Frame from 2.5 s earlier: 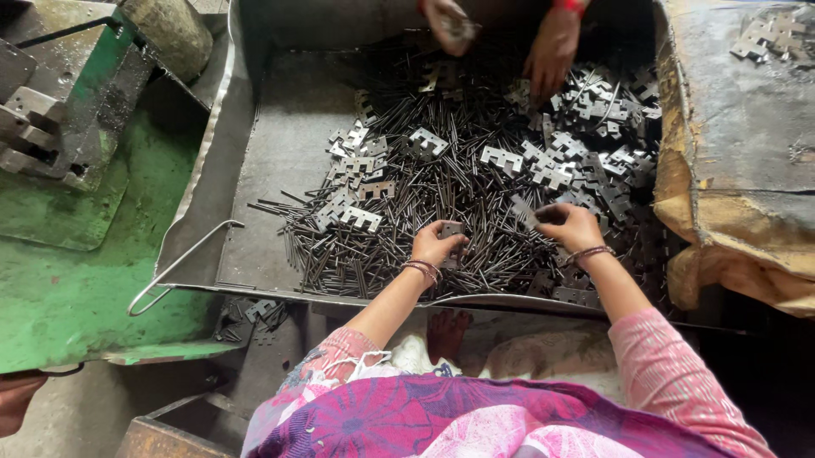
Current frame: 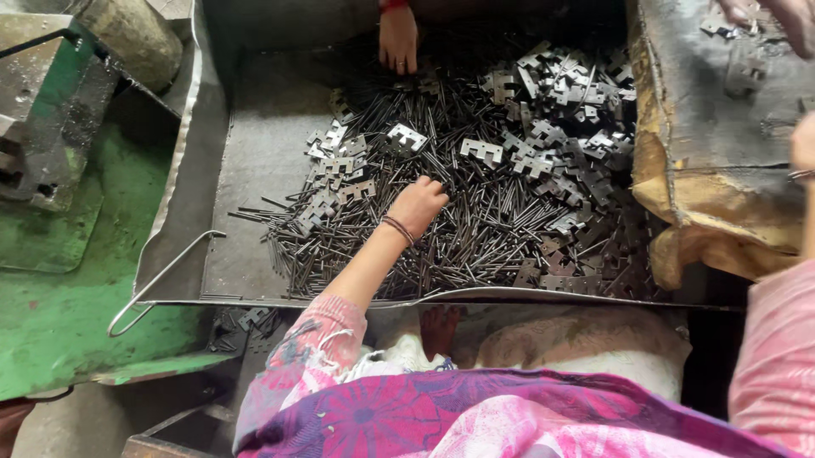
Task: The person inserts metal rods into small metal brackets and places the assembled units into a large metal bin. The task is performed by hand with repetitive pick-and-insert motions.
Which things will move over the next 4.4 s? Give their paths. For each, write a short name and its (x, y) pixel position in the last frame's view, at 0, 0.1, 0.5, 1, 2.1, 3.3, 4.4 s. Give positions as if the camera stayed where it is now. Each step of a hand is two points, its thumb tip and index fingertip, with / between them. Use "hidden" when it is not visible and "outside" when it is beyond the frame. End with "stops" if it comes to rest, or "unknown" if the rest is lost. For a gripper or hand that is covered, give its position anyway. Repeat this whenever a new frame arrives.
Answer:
notched metal bracket: hidden hidden hidden (462, 214) (463, 232) (459, 237) (455, 214)
notched metal bracket: hidden hidden (565, 240) (537, 241) (526, 227) (473, 234) (468, 223)
left hand: (432, 205)/(442, 200) (456, 208)/(462, 204) (503, 222)/(499, 220) (469, 219)/(467, 214) (462, 226)/(467, 215) (449, 205)/(464, 220) (455, 213)/(459, 204)

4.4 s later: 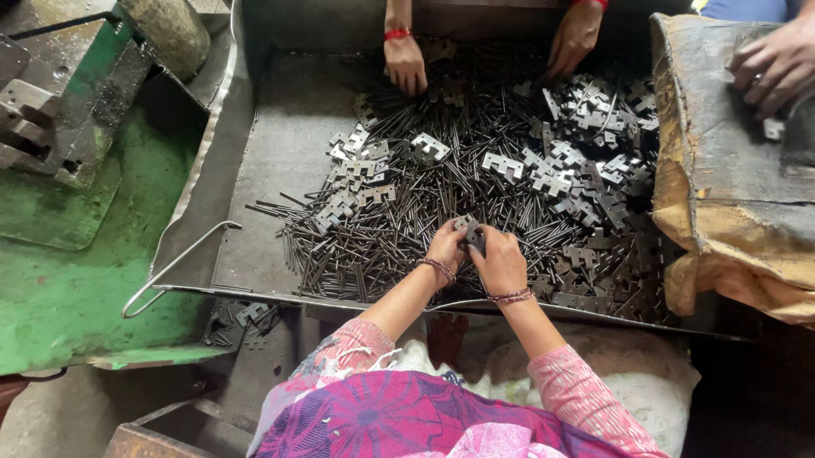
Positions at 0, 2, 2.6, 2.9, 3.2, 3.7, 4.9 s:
notched metal bracket: (465, 228) hidden hidden (801, 168) stops
notched metal bracket: (476, 237) hidden hidden outside stops
notched metal bracket: hidden (431, 199) (458, 241) (462, 238) (463, 237) (459, 240) (465, 233)
thin metal rod: hidden hidden (491, 247) (473, 240) hidden hidden hidden
notched metal bracket: hidden hidden hidden hidden hidden (565, 246) (475, 237)
left hand: (464, 226)/(468, 218) (418, 207)/(421, 197) (457, 245)/(456, 230) (462, 246)/(463, 228) (459, 247)/(464, 224) (459, 248)/(464, 226) (470, 239)/(475, 230)

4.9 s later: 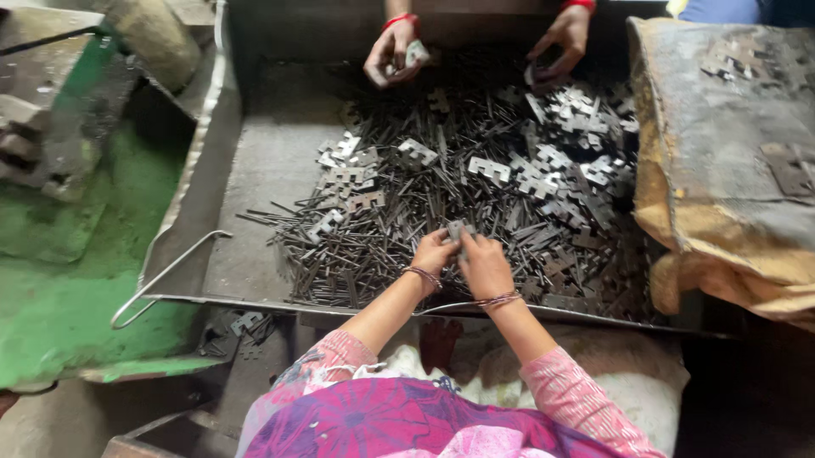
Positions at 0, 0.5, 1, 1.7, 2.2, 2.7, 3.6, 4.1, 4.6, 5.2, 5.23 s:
notched metal bracket: (455, 233) hidden hidden (772, 146) (772, 146) (772, 146) (772, 146) (772, 146) hidden hidden hidden
notched metal bracket: (465, 237) hidden hidden (793, 142) (793, 142) hidden hidden hidden hidden hidden hidden
notched metal bracket: (364, 201) (371, 198) (387, 189) (437, 202) (452, 246) (446, 250) (454, 249) (449, 254) (454, 238) stops
notched metal bracket: hidden hidden hidden hidden hidden (524, 188) (494, 217) (461, 251) (462, 240) (471, 244) (470, 244)
left hand: (460, 239)/(465, 230) (371, 198)/(379, 187) (380, 199)/(385, 189) (430, 203)/(432, 200) (458, 235)/(460, 237) (455, 241)/(453, 241) (452, 230)/(457, 239) (444, 217)/(463, 239) (455, 232)/(465, 234) (446, 214)/(472, 236) (446, 214)/(471, 235)
right hand: (463, 256)/(464, 230) (654, 172)/(662, 148) unknown

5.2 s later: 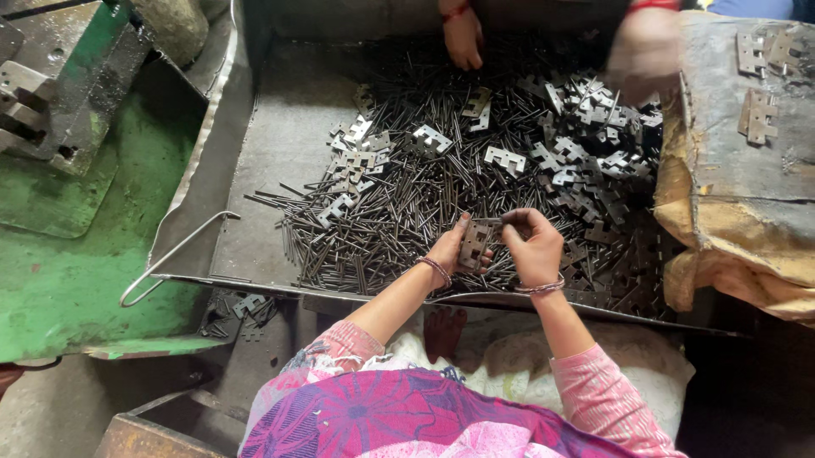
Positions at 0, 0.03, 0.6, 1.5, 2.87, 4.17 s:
notched metal bracket: hidden hidden hidden hidden (429, 203) (486, 220)
left hand: (463, 214)/(487, 237) (462, 214)/(486, 237) (475, 235)/(484, 233) (479, 237)/(487, 236) (420, 205)/(424, 199) (487, 227)/(486, 212)
right hand: (504, 230)/(505, 220) (503, 232)/(504, 222) (491, 255)/(494, 238) (475, 255)/(486, 223) (724, 176)/(733, 156) (574, 250)/(572, 240)

